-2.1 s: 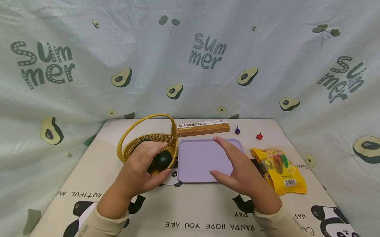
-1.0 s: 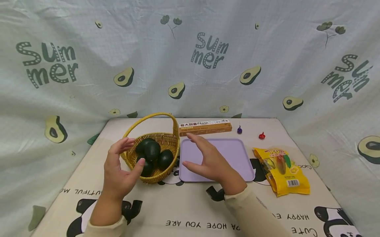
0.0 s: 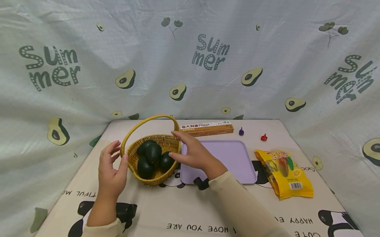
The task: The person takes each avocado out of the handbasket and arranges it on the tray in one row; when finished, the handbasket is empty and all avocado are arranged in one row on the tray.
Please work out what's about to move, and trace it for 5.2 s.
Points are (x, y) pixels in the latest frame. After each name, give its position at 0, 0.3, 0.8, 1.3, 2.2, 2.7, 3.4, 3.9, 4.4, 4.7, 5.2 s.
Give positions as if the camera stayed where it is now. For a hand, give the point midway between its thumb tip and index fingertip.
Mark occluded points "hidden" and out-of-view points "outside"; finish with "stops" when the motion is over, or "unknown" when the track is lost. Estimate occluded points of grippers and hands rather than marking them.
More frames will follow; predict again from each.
dark green avocado: (153, 152) (153, 152) (153, 152) (153, 152) (151, 150) (151, 146) (155, 145) (159, 146) (165, 144) (169, 144) (172, 144)
left hand: (120, 148) (121, 150) (122, 153) (123, 156) stops
right hand: (168, 144) (164, 142) (155, 143) (148, 147) (145, 150) (145, 146) (149, 147) (150, 149) (159, 146) (160, 147) (164, 147)

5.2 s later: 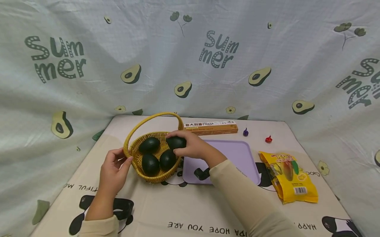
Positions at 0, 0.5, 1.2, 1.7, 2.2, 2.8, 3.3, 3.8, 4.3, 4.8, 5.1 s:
dark green avocado: (176, 143) (182, 143) (191, 142) (193, 146) (193, 151) (191, 155) (190, 155) (190, 156) (190, 160) stops
right hand: (168, 145) (172, 145) (183, 141) (186, 144) (187, 149) (185, 154) (185, 154) (187, 153) (188, 149) (187, 143) (182, 142)

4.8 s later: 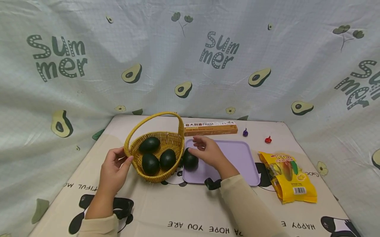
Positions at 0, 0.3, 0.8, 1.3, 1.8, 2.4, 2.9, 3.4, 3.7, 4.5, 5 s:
right hand: (187, 143) (183, 142) (175, 143) (170, 144) (164, 149) (160, 153) (157, 156) (157, 157) (157, 159) (155, 161) (154, 157)

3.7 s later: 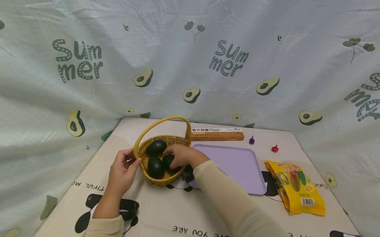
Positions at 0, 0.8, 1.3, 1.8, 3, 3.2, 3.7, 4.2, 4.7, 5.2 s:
dark green avocado: (172, 163) (171, 164) (169, 160) (169, 156) (173, 151) (174, 151) (178, 150) (183, 149) (188, 149) (192, 149)
right hand: (165, 161) (162, 163) (161, 160) (161, 156) (165, 152) (166, 151) (171, 149) (175, 148) (178, 149) (184, 148)

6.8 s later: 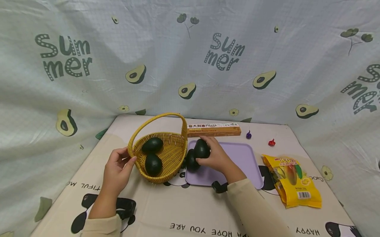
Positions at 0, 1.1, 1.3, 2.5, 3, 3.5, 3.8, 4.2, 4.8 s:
dark green avocado: (202, 149) (208, 153) (209, 155) stops
right hand: (195, 148) (203, 151) (204, 153) (203, 157) (204, 156) (201, 153) (199, 151) (192, 150) (182, 149)

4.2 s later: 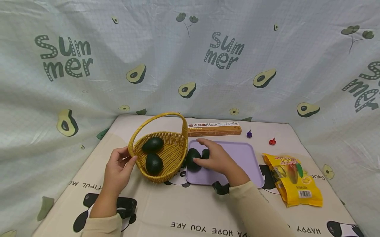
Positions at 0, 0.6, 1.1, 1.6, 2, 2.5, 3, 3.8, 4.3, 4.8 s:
right hand: (192, 149) (182, 148) (175, 148) (168, 147) (165, 149) (161, 151) (159, 153) (156, 153) (153, 153) (150, 154)

